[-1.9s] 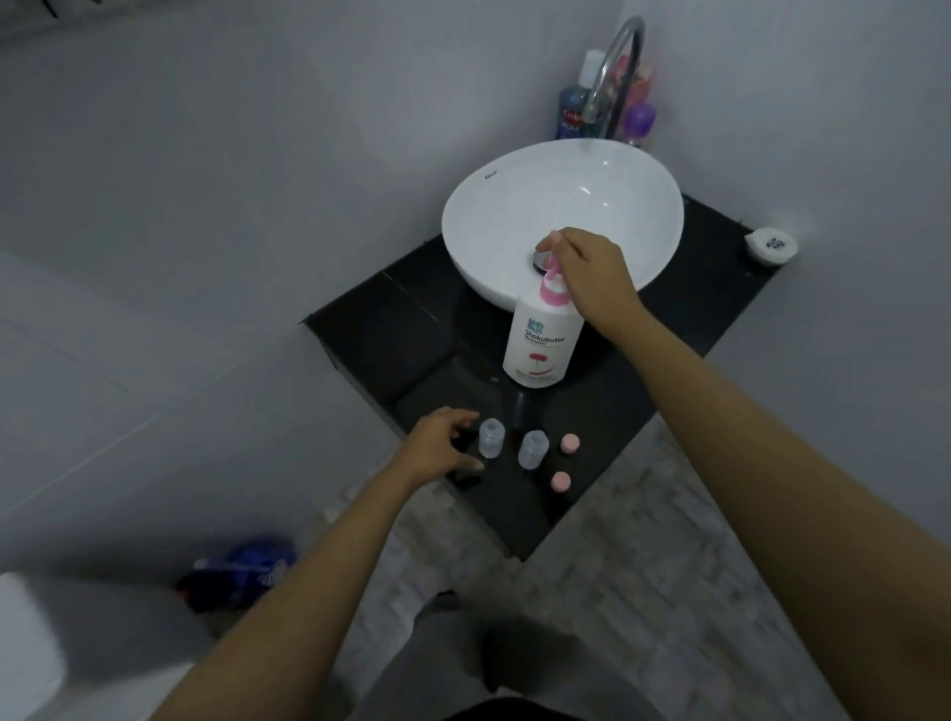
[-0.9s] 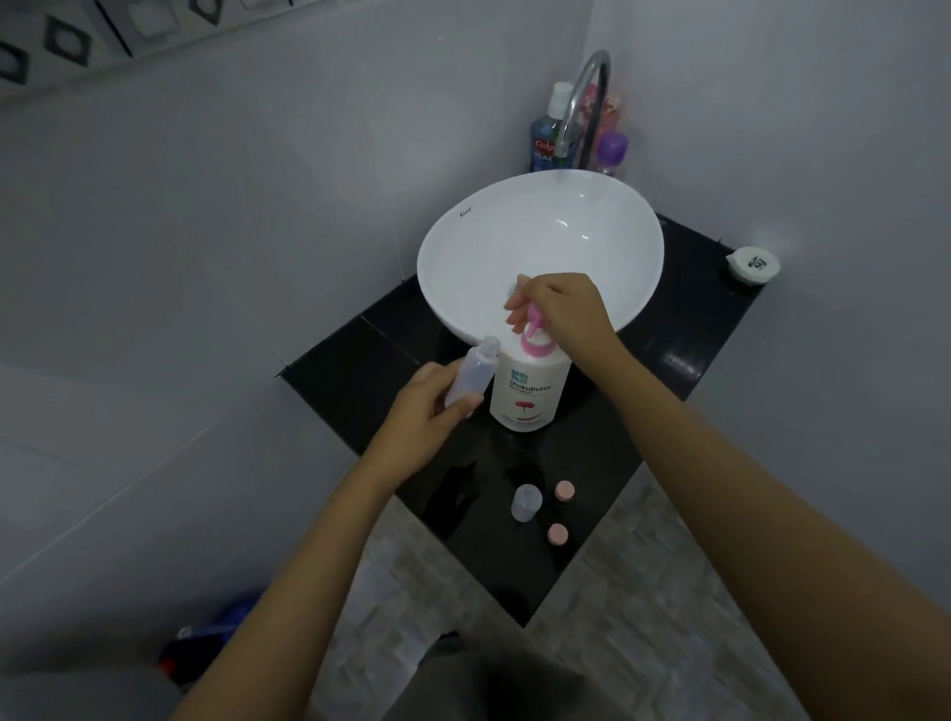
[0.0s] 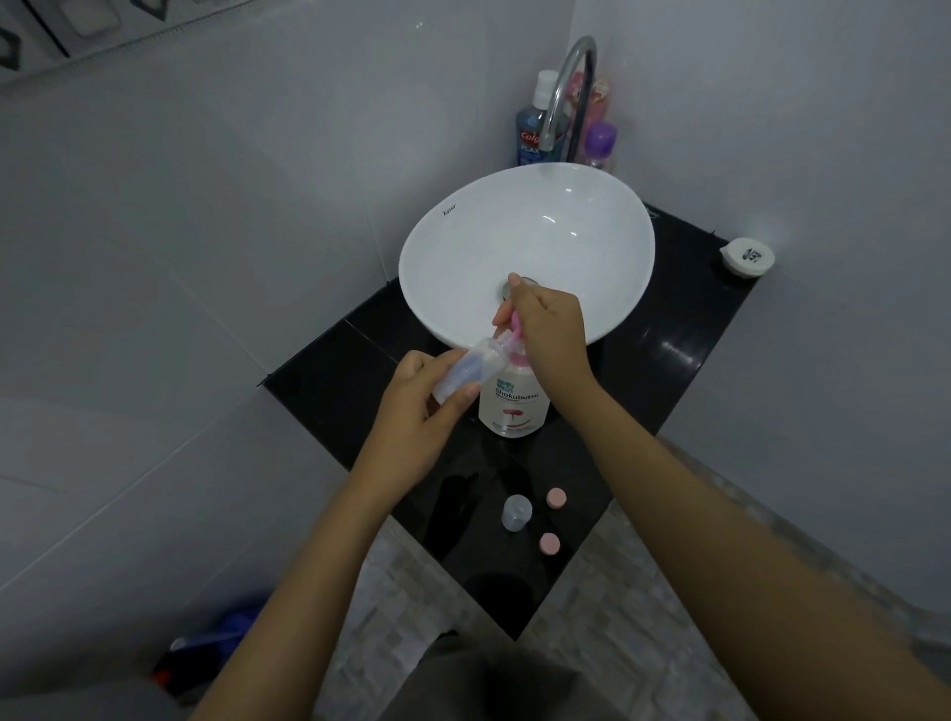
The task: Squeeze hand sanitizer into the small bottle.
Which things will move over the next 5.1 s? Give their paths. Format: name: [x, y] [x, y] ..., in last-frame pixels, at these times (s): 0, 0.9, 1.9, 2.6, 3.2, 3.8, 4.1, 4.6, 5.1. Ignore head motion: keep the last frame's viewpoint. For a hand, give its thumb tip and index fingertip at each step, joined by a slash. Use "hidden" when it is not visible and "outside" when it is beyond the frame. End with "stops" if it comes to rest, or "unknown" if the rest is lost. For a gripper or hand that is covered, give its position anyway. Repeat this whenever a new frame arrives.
left hand: [473, 376]/[476, 339] [478, 388]/[486, 357] stops
right hand: [518, 276]/[500, 321] [520, 290]/[490, 322] [520, 281]/[489, 309] [521, 290]/[492, 326] [519, 298]/[491, 330] [516, 291]/[490, 325] stops

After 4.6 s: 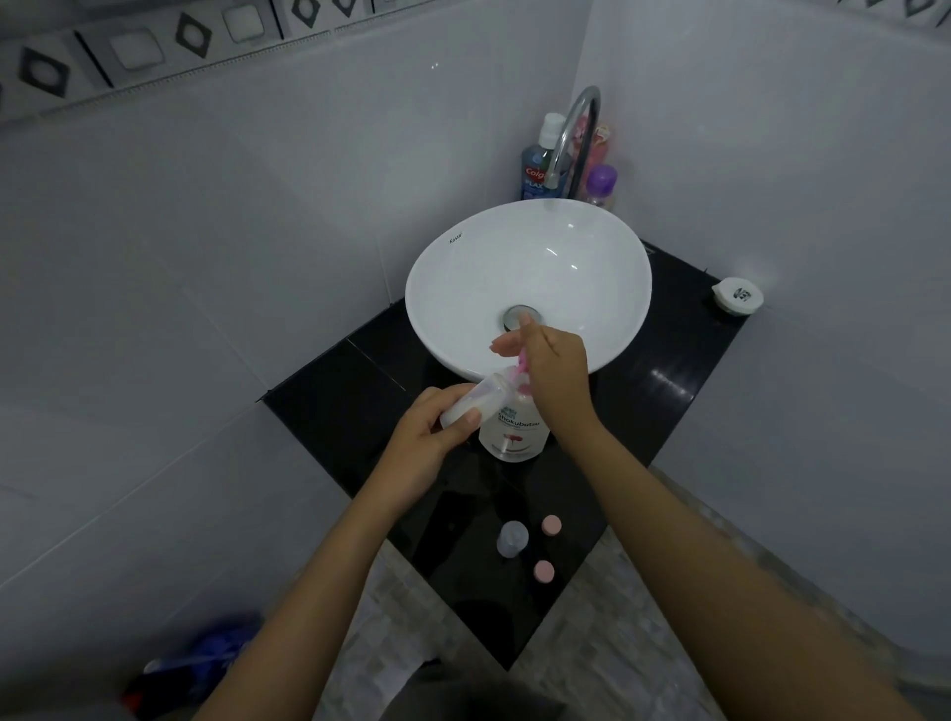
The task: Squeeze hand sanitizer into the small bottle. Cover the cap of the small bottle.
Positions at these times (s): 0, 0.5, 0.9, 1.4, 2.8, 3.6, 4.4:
small clear plastic bottle: [478, 400] [478, 400] [476, 403] [482, 403] [467, 420] [459, 538] [457, 568]
left hand: [480, 408]/[493, 385] [480, 408]/[491, 384] [476, 412]/[489, 389] [487, 409]/[494, 390] [481, 439]/[476, 415] [470, 562]/[462, 531] [468, 589]/[464, 558]
right hand: [528, 317]/[498, 345] [528, 318]/[497, 348] [525, 319]/[500, 348] [523, 327]/[496, 358] [510, 317]/[499, 335] [528, 321]/[517, 349] [528, 580]/[546, 558]

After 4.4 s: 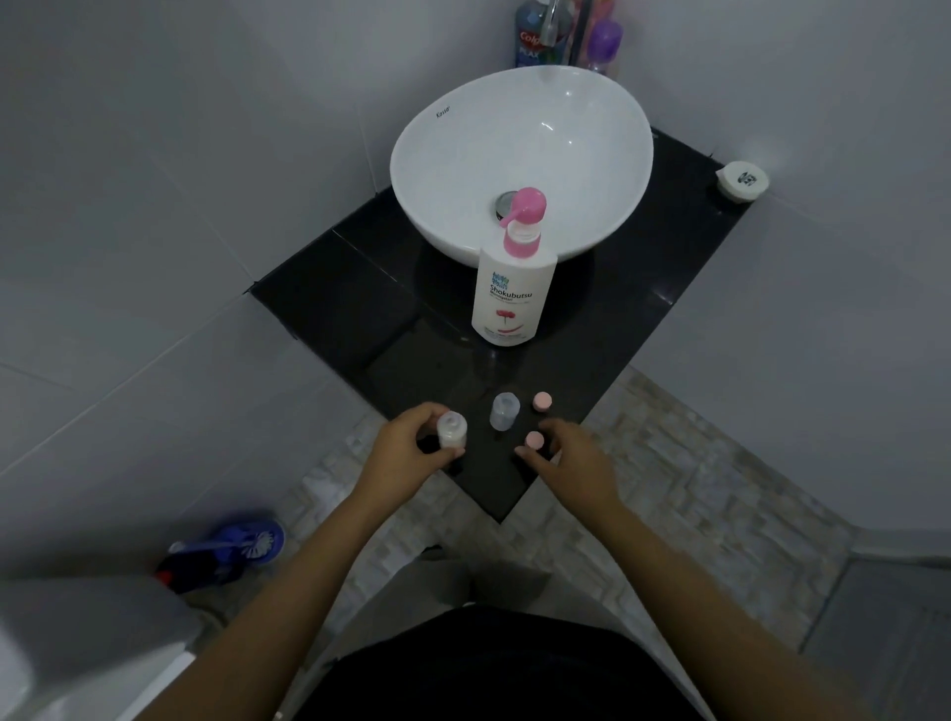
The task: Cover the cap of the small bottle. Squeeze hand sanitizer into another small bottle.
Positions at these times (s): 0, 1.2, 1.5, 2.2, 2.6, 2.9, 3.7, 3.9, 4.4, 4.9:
small clear plastic bottle: [452, 433] [486, 427] [488, 422] [493, 422] [492, 418] [487, 417] [462, 421] [452, 417] stops
small pink cap: [533, 440] [532, 417] [539, 410] [542, 411] [546, 407] [541, 405] [461, 398] [456, 402] stops
left hand: [462, 451]/[458, 424] [492, 443]/[508, 402] [494, 437]/[509, 394] [498, 433]/[512, 396] [493, 423]/[513, 395] [496, 422]/[510, 386] [473, 435]/[468, 401] [460, 425]/[457, 399] [499, 421]/[482, 373] [513, 407]/[502, 385]
right hand: [520, 446]/[537, 430] [528, 406]/[529, 415] [537, 410]/[535, 398] [545, 395]/[545, 398] [542, 410]/[535, 398] [541, 404]/[528, 401] [551, 388]/[539, 389] [562, 398]/[550, 403] [558, 386]/[546, 394] [571, 335]/[559, 345]

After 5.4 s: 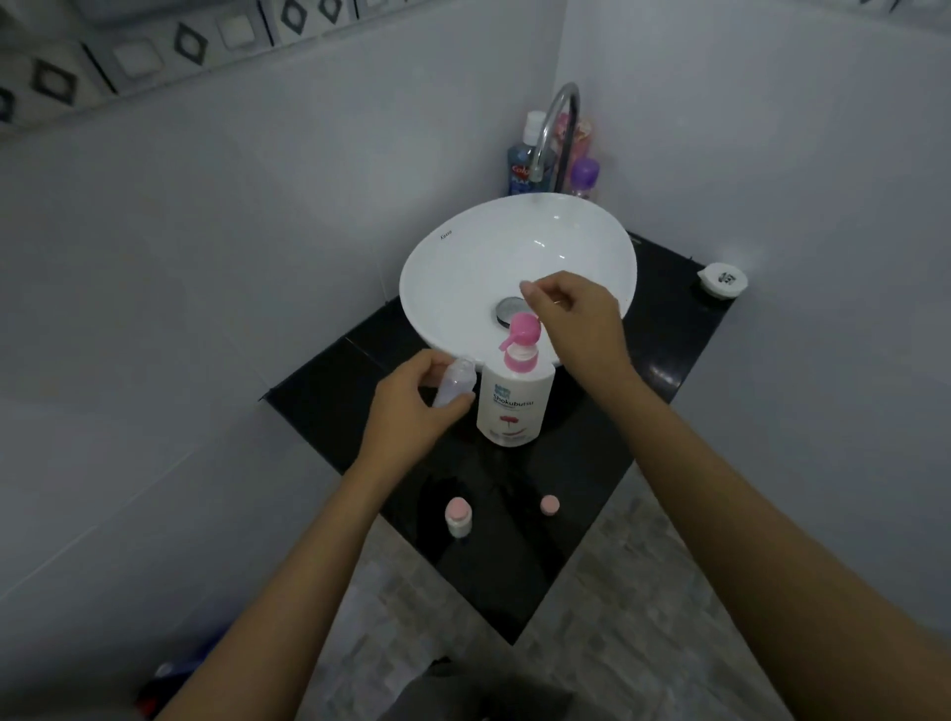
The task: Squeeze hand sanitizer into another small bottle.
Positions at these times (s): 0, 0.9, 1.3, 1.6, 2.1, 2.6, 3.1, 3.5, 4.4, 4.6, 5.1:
small clear plastic bottle: [455, 385] [474, 367] [469, 370] [467, 369] [465, 370] [466, 368] [464, 372] [463, 368] stops
left hand: [475, 392]/[466, 366] [500, 371]/[485, 335] [498, 379]/[490, 349] [495, 378]/[485, 346] [492, 378]/[485, 346] [492, 378]/[483, 344] [489, 384]/[484, 349] [491, 380]/[483, 345] [491, 368]/[485, 335] stops
right hand: [527, 281]/[524, 298] [501, 289]/[491, 332] [503, 303]/[484, 340] [497, 294]/[483, 327] [507, 304]/[484, 332] [508, 298]/[488, 327] [507, 302]/[488, 323] [510, 308]/[485, 335] [512, 300]/[489, 326] stops

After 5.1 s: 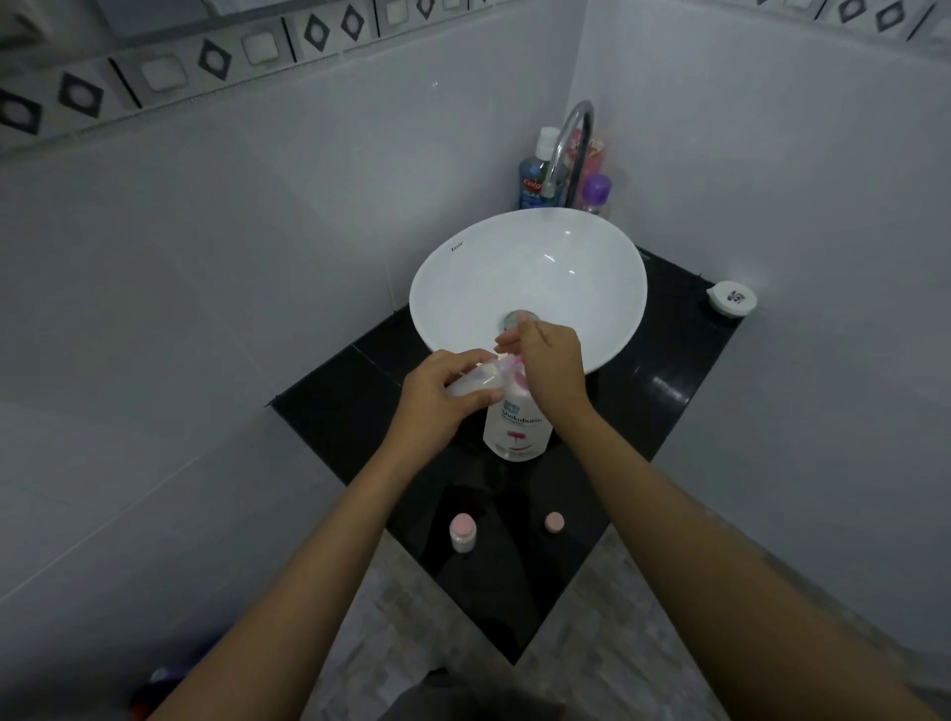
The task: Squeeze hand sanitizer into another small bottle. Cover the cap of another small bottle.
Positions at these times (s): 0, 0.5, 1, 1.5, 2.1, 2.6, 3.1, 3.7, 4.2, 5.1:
small clear plastic bottle: [477, 379] [478, 377] [476, 375] [476, 376] [481, 381] [472, 377] [474, 377] [454, 381] [464, 522] [498, 561]
small pink cap: [554, 522] [554, 522] [554, 522] [554, 522] [554, 522] [554, 522] [554, 522] [554, 522] [554, 522] [555, 546]
left hand: [500, 388]/[496, 355] [501, 388]/[497, 355] [501, 387]/[493, 354] [497, 388]/[490, 353] [501, 392]/[495, 357] [491, 390]/[483, 357] [492, 389]/[482, 356] [472, 389]/[459, 350] [482, 535]/[472, 497] [520, 579]/[518, 535]
right hand: [526, 318]/[500, 344] [528, 317]/[502, 342] [527, 317]/[503, 341] [526, 314]/[503, 338] [526, 323]/[501, 342] [529, 319]/[513, 324] [529, 322]/[509, 325] [552, 305]/[537, 326] [565, 488]/[568, 502] [563, 561]/[547, 527]

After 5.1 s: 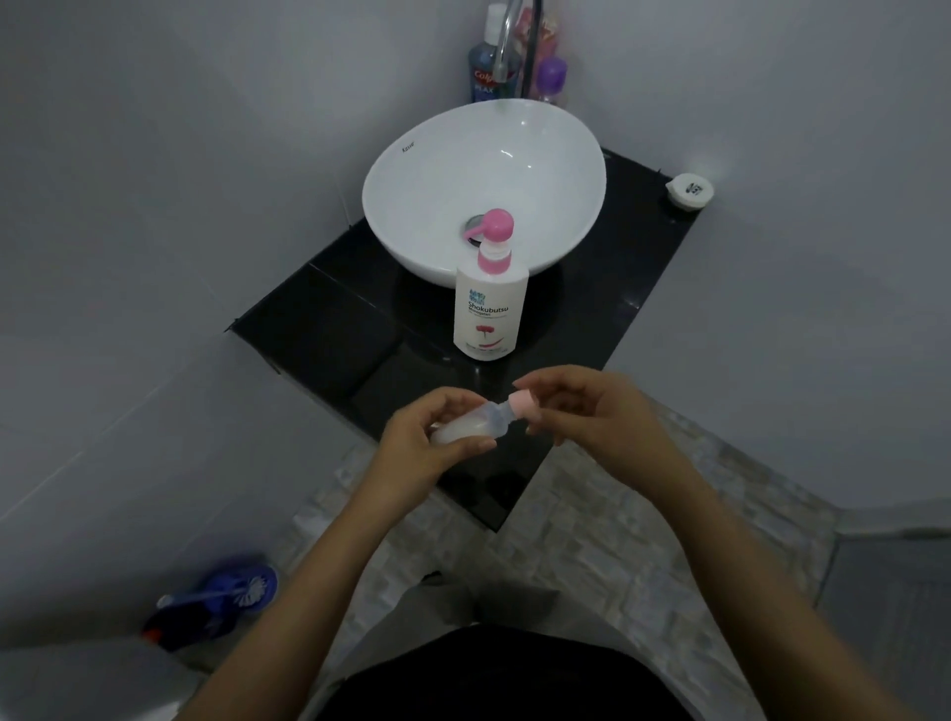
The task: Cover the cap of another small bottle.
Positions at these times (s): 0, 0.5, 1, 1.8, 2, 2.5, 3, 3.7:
small clear plastic bottle: [471, 425] [490, 433] [490, 430] [496, 430] [495, 438] [494, 453] [519, 443] [503, 428]
small pink cap: [523, 404] [540, 419] [538, 417] [545, 424] [543, 433] [541, 442] [541, 422] [508, 412]
left hand: [493, 438]/[488, 401] [512, 444]/[514, 408] [513, 441]/[516, 404] [521, 437]/[526, 404] [517, 445]/[524, 415] [513, 460]/[520, 428] [494, 455]/[485, 403] [439, 452]/[440, 426]
right hand: [531, 413]/[515, 384] [536, 419]/[525, 409] [536, 403]/[539, 405] [546, 406]/[545, 423] [540, 424]/[537, 431] [542, 439]/[530, 438] [531, 425]/[529, 412] [502, 414]/[506, 399]

